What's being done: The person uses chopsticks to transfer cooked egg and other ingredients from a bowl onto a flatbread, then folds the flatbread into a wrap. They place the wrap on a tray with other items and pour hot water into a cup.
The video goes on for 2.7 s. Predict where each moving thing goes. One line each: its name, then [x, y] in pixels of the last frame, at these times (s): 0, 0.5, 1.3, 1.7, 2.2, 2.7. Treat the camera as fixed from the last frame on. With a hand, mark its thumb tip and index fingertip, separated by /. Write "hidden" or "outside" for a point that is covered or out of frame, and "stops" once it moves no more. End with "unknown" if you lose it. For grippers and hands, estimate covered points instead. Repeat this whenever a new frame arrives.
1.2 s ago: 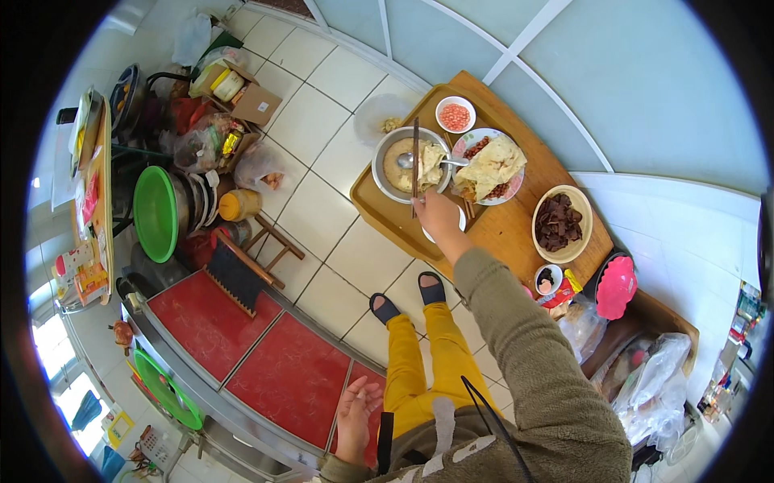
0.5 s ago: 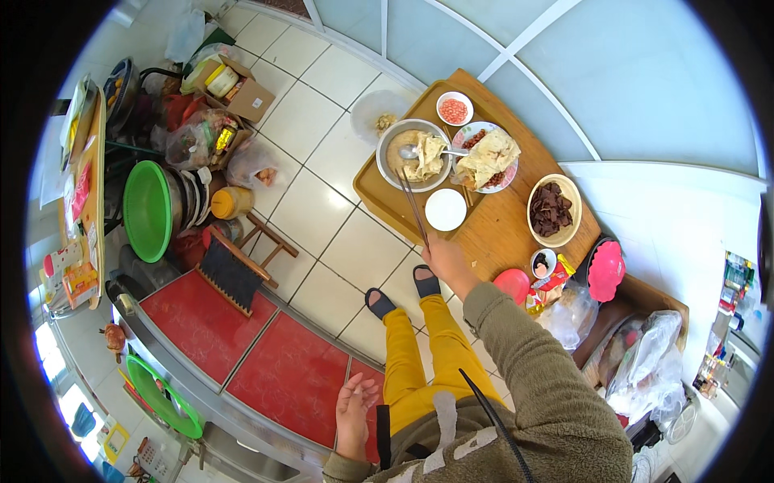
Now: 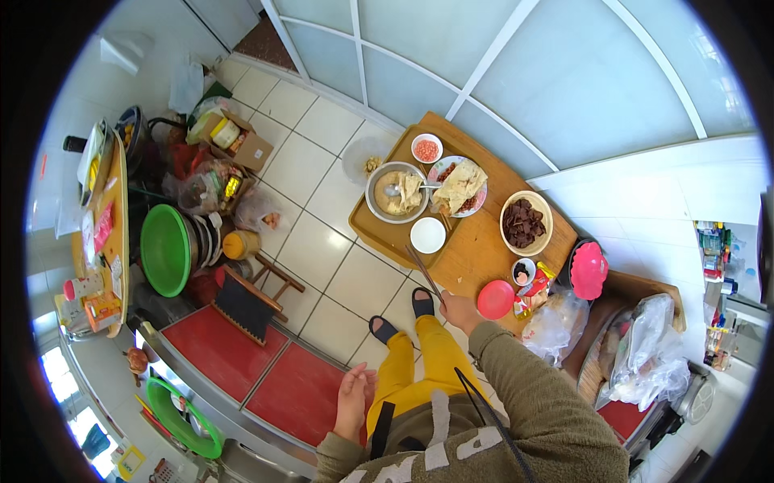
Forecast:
pair of dark wooden chopsticks: [426, 274] [401, 257] [407, 264] [410, 268] [393, 275] [345, 288]
mustard-brown serving tray with dishes: [409, 199] [409, 199] [414, 200] [413, 205] [405, 212] [368, 225]
left hand: [360, 375]/[364, 366] [361, 319]/[364, 315] [371, 260]/[379, 261] [371, 262]/[381, 260] [352, 263]/[361, 262] [305, 266]/[314, 267]
right hand: [442, 303]/[444, 298] [428, 278]/[428, 277] [480, 158]/[481, 152] [461, 152]/[467, 149] [458, 171]/[466, 172] [436, 189]/[443, 192]

